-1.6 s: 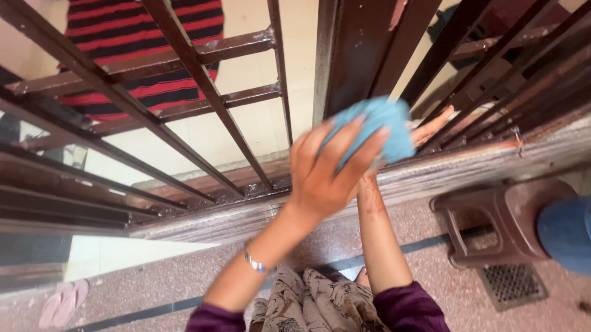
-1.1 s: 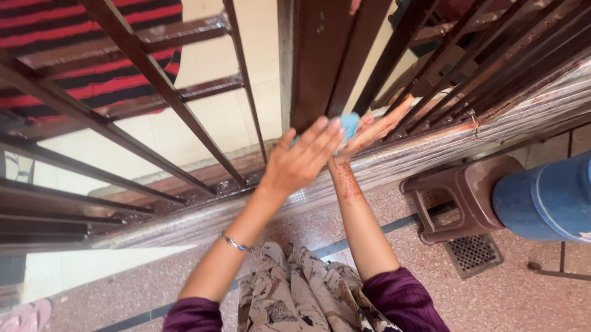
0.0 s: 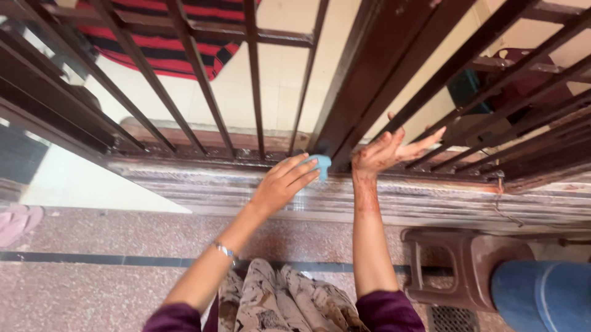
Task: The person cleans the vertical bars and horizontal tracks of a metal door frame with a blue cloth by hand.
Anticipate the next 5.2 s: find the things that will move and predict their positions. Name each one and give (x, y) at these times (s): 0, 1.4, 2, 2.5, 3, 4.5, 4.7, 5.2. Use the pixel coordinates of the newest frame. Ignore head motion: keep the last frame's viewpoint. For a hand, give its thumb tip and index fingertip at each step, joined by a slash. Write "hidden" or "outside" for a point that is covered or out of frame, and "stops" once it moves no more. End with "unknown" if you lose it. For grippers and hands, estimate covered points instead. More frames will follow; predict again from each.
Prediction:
blue cloth with beige wad: (317, 166) (280, 145) (249, 82) (261, 127) (211, 151) (178, 107) (187, 81) (218, 133)
left hand: (298, 177)/(315, 167) (283, 151)/(277, 123) (261, 90)/(235, 55) (273, 128)/(270, 114) (221, 152)/(211, 134) (179, 128)/(165, 97) (201, 91)/(175, 58) (228, 130)/(221, 122)
right hand: (385, 140)/(399, 115) (328, 100)/(372, 92) (293, 84)/(327, 81) (297, 96)/(324, 92) (292, 100)/(326, 93) (289, 95)/(338, 110) (286, 97)/(334, 113) (273, 100)/(315, 98)

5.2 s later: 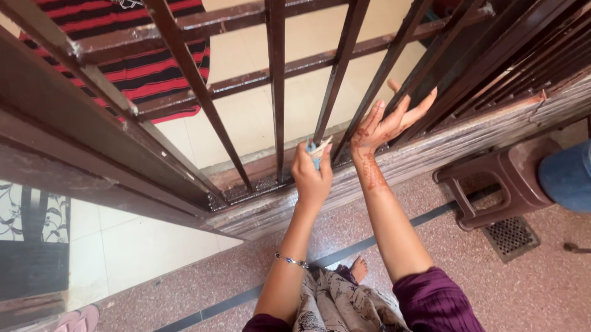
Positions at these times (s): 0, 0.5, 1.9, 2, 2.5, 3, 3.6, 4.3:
blue cloth with beige wad: (317, 153) (305, 168) (270, 119) (270, 128) (272, 177) (230, 171) (237, 167) (173, 184)
left hand: (327, 147)/(315, 142) (310, 171)/(303, 159) (285, 122)/(253, 110) (288, 111)/(266, 106) (281, 168)/(276, 170) (247, 172)/(215, 157) (245, 159)/(242, 170) (196, 191)/(156, 175)
right hand: (383, 101)/(414, 84) (381, 112)/(425, 88) (338, 100)/(404, 99) (334, 103)/(406, 104) (333, 111)/(403, 106) (335, 114)/(403, 111) (335, 111)/(403, 108) (341, 112)/(408, 112)

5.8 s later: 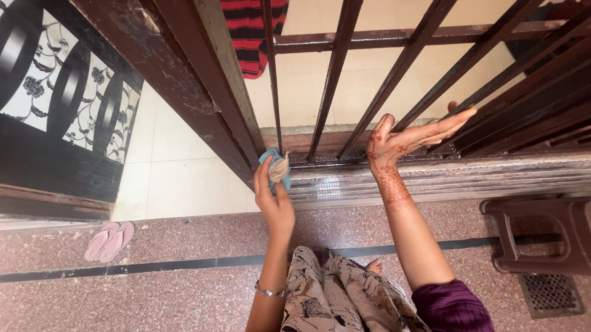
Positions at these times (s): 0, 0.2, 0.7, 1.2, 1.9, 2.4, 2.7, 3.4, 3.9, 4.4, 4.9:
blue cloth with beige wad: (276, 169) (280, 163) (277, 166) (298, 195) (329, 182) (345, 181) (359, 158) (387, 174) (407, 185) (427, 174) (440, 171)
left hand: (276, 182)/(271, 158) (277, 179)/(272, 153) (269, 166)/(269, 149) (283, 207)/(289, 178) (313, 196)/(323, 169) (334, 186)/(341, 161) (354, 173)/(357, 145) (376, 172)/(378, 160) (393, 172)/(400, 162) (415, 183)/(427, 158) (428, 175)/(439, 155)
right hand: (393, 117)/(468, 114) (392, 116)/(468, 113) (394, 116)/(467, 123) (394, 125)/(467, 118) (391, 125)/(452, 116) (389, 120)/(409, 112) (382, 118)/(403, 116) (363, 133)/(396, 117) (422, 121)/(434, 121) (492, 86)/(496, 102) (484, 92)/(495, 104)

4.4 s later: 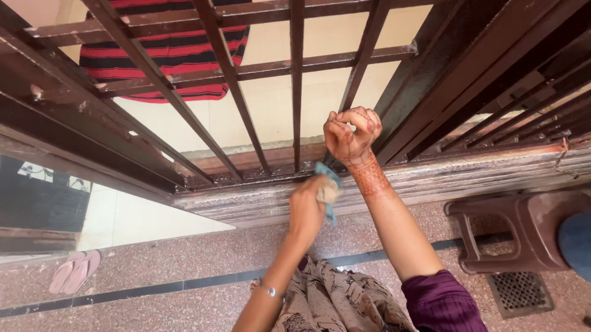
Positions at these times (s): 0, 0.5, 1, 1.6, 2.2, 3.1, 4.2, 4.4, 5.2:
blue cloth with beige wad: (327, 188) (341, 184) (259, 195) (215, 176) (320, 163) (223, 175) (226, 172) (226, 172) (235, 172)
left hand: (317, 197)/(326, 173) (331, 189)/(338, 169) (252, 206)/(258, 185) (227, 196)/(220, 181) (344, 194)/(329, 169) (239, 190)/(234, 181) (245, 187)/(238, 177) (245, 185)/(233, 171) (252, 186)/(244, 172)
right hand: (337, 110)/(334, 126) (333, 116)/(335, 127) (336, 113)/(333, 126) (334, 112)/(328, 124) (329, 112)/(329, 126) (365, 120)/(365, 125) (360, 120)/(361, 126) (356, 121)/(357, 127) (355, 124)/(357, 126)

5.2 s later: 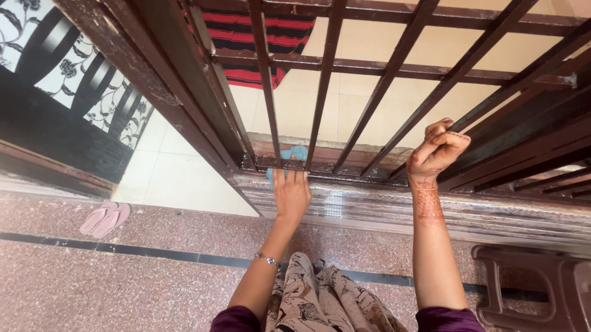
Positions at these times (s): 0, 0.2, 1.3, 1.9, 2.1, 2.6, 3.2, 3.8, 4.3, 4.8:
blue cloth with beige wad: (292, 160) (290, 156) (281, 156) (294, 160) (323, 163) (376, 168) (380, 172) (369, 181) (371, 164) (288, 156)
left hand: (305, 178)/(300, 162) (300, 172)/(294, 155) (298, 171)/(290, 154) (313, 177)/(304, 158) (341, 182)/(333, 165) (391, 191)/(390, 174) (404, 193)/(398, 169) (401, 195)/(395, 171) (377, 187)/(379, 177) (297, 172)/(293, 160)
right hand: (437, 137)/(441, 139) (440, 136)/(440, 138) (439, 138)/(442, 139) (429, 131)/(429, 139) (428, 131)/(429, 140) (425, 132)/(426, 139) (422, 131)/(423, 137) (418, 130)/(418, 136) (422, 129)/(421, 135) (435, 131)/(433, 138)

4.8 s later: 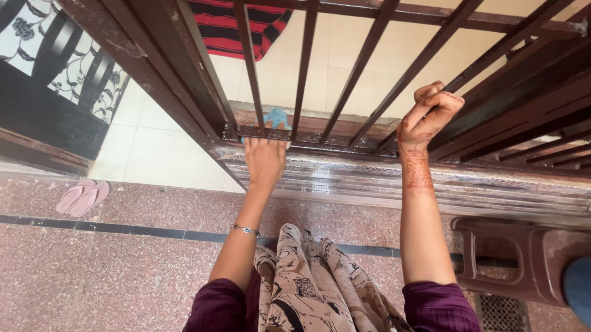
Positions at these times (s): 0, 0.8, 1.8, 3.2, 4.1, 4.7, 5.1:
blue cloth with beige wad: (275, 122) (269, 124) (279, 124) (273, 118) (362, 147) (361, 144) (287, 128)
left hand: (284, 139)/(281, 126) (286, 142)/(280, 122) (292, 143)/(288, 134) (289, 138)/(282, 118) (393, 168)/(390, 144) (389, 163)/(386, 146) (296, 152)/(292, 150)
right hand: (433, 94)/(430, 101) (434, 95)/(431, 101) (433, 95)/(431, 97) (430, 94)/(428, 97) (418, 89)/(419, 95) (412, 90)/(415, 95) (408, 90)/(412, 93)

